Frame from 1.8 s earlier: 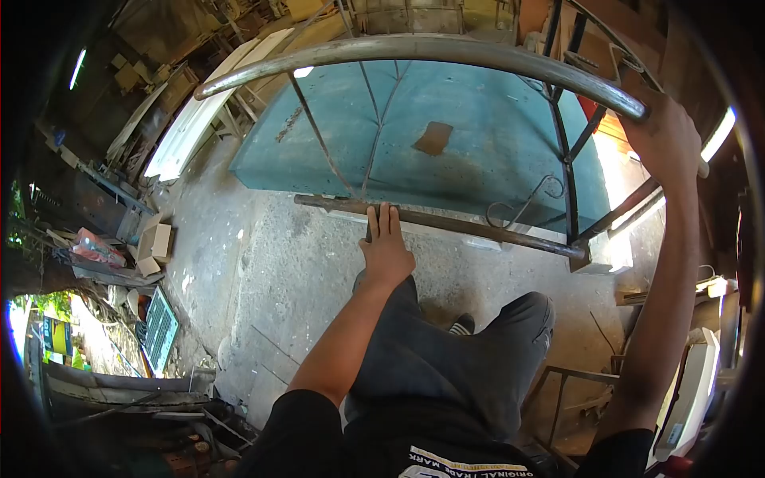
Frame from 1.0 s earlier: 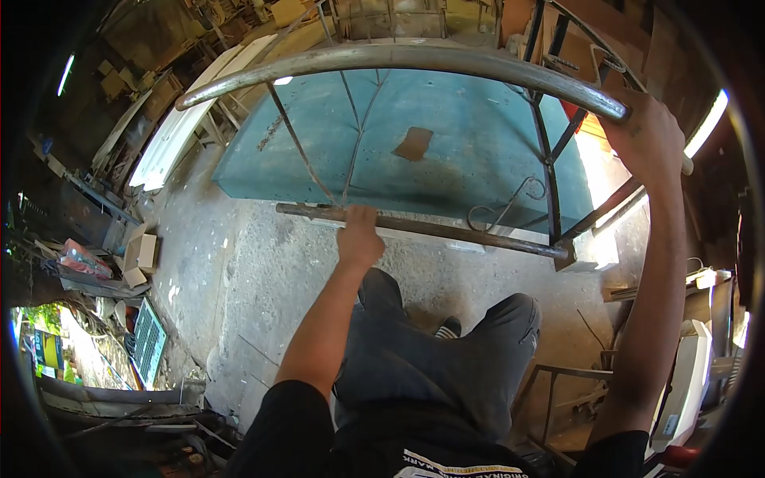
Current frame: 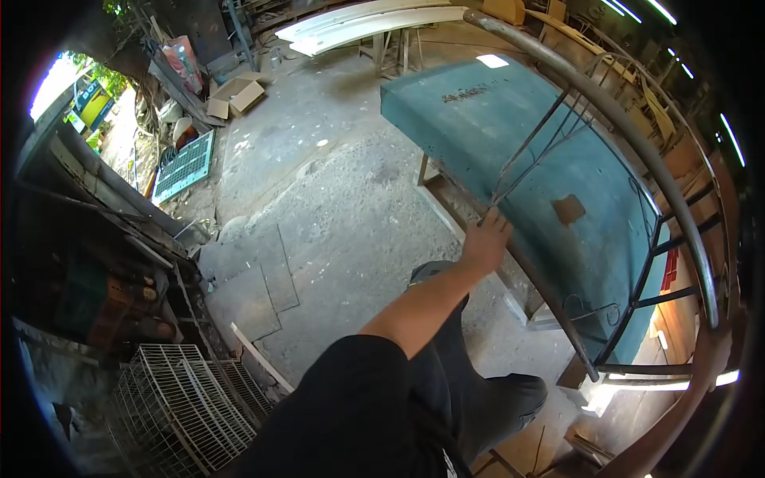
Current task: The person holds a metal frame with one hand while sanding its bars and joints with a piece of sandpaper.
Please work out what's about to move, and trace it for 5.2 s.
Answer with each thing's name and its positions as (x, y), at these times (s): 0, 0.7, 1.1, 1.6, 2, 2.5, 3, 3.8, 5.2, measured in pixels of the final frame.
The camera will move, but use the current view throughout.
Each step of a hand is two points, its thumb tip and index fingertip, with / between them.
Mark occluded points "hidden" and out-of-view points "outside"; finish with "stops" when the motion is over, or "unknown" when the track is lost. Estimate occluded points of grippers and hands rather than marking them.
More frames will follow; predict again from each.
dark piece of sandpaper: (491, 222) (496, 229) (495, 230) (496, 231) (506, 249) (499, 235) (531, 278) (501, 237) (538, 284)
left hand: (506, 254)/(513, 243) (497, 252)/(513, 238) (501, 263)/(520, 243) (491, 260)/(517, 239) (490, 266)/(516, 243) (497, 263)/(515, 239) (523, 297)/(544, 280) (494, 260)/(515, 241) (522, 303)/(549, 289)

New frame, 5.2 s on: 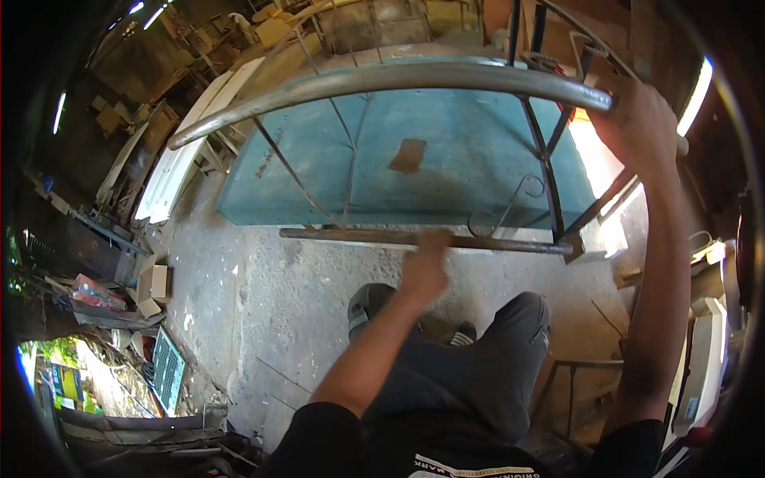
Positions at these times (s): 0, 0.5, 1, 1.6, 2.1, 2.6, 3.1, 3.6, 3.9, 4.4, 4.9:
dark piece of sandpaper: (433, 241) (411, 239) (397, 237) (379, 238) (387, 236) (404, 239) (420, 239) (444, 242) (362, 236) (366, 236) (391, 237)
left hand: (435, 267)/(445, 235) (416, 262)/(423, 232) (405, 259)/(407, 230) (398, 253)/(389, 225) (404, 255)/(394, 225) (416, 258)/(414, 229) (430, 258)/(430, 229) (449, 266)/(457, 233) (378, 256)/(374, 227) (384, 253)/(381, 227) (407, 256)/(406, 227)

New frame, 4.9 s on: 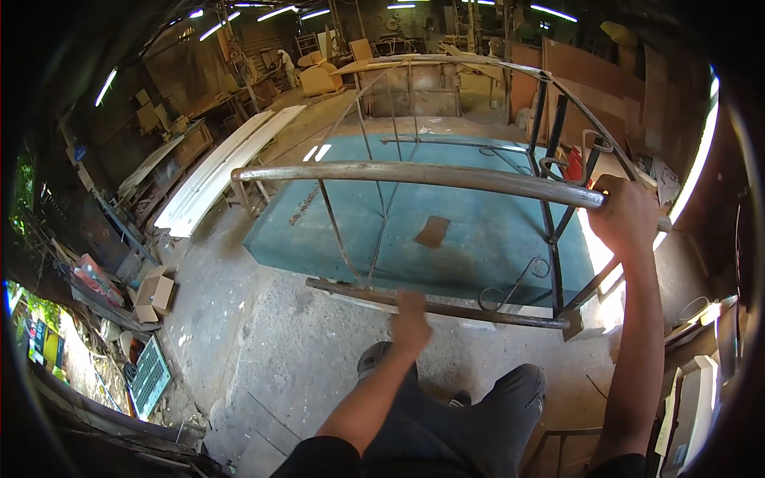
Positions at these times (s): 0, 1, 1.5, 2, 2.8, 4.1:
dark piece of sandpaper: (409, 302) (398, 300) (362, 309) (320, 287) (309, 240) (329, 285)
left hand: (421, 321)/(423, 295) (409, 321)/(414, 297) (374, 320)/(371, 299) (329, 302)/(325, 279) (314, 256)/(303, 229) (344, 301)/(339, 284)

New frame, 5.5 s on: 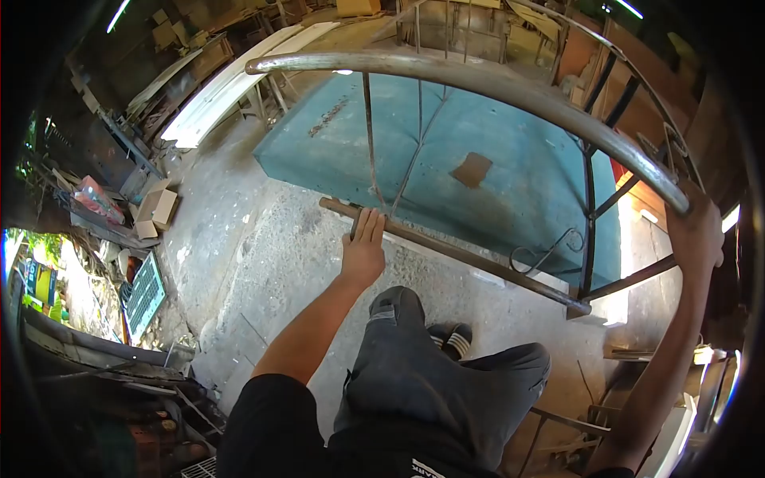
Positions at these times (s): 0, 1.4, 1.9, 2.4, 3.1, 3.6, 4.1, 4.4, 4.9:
dark piece of sandpaper: (366, 226) (515, 277) (449, 248) (433, 245) (515, 278) (445, 260) (454, 262) (440, 257) (434, 234)
left hand: (371, 246)/(379, 218) (508, 302)/(528, 276) (456, 277)/(464, 247) (438, 270)/(446, 241) (506, 303)/(530, 278) (430, 268)/(449, 236) (444, 265)/(456, 245) (433, 254)/(437, 238) (433, 246)/(443, 223)
right hand: (676, 197)/(678, 185) (681, 216)/(680, 215) (680, 209)/(682, 209) (680, 211)/(678, 209) (677, 217)/(681, 215) stops

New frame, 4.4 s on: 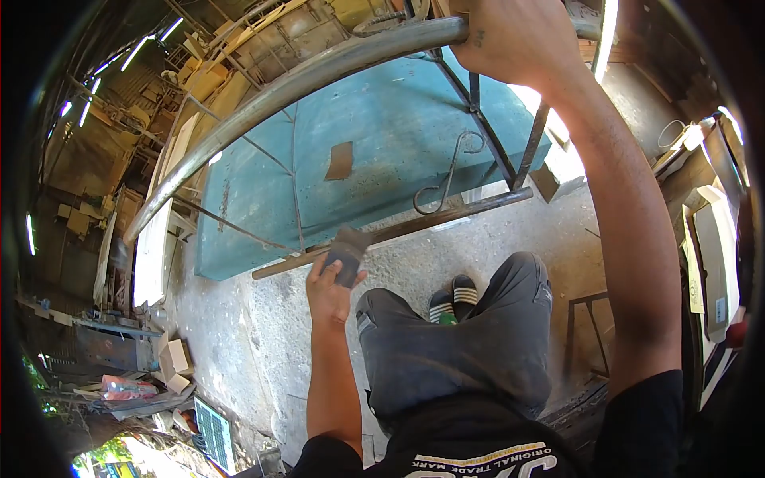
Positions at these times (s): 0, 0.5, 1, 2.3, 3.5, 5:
dark piece of sandpaper: (347, 257) (329, 243) (372, 254) (380, 242) (407, 226) (400, 228)
left hand: (337, 261)/(335, 244) (337, 253)/(329, 231) (365, 272)/(356, 266) (389, 250)/(387, 235) (416, 237)/(419, 221) (409, 241)/(415, 226)

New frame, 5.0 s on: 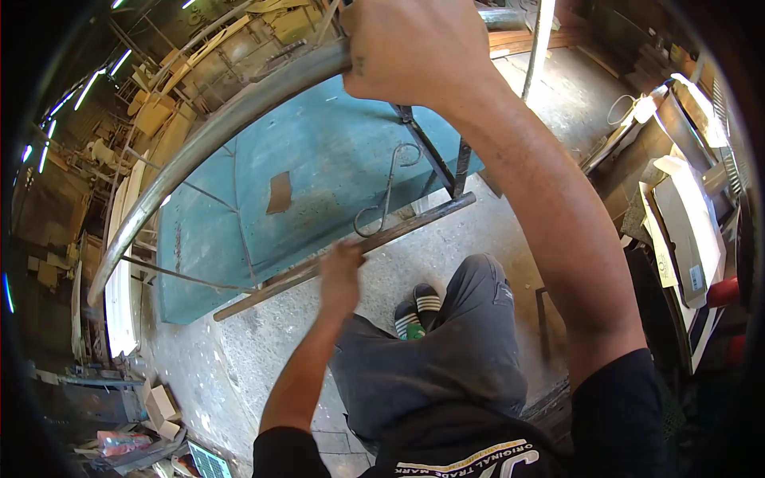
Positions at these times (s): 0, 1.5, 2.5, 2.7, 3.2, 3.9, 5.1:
dark piece of sandpaper: (344, 255) (332, 260) (317, 268) (306, 272) (290, 285) (329, 259) (368, 234)
left hand: (355, 266)/(359, 250) (344, 270)/(342, 253) (334, 274)/(327, 254) (326, 281)/(314, 261) (307, 288)/(293, 273) (340, 260)/(329, 240) (385, 241)/(366, 209)

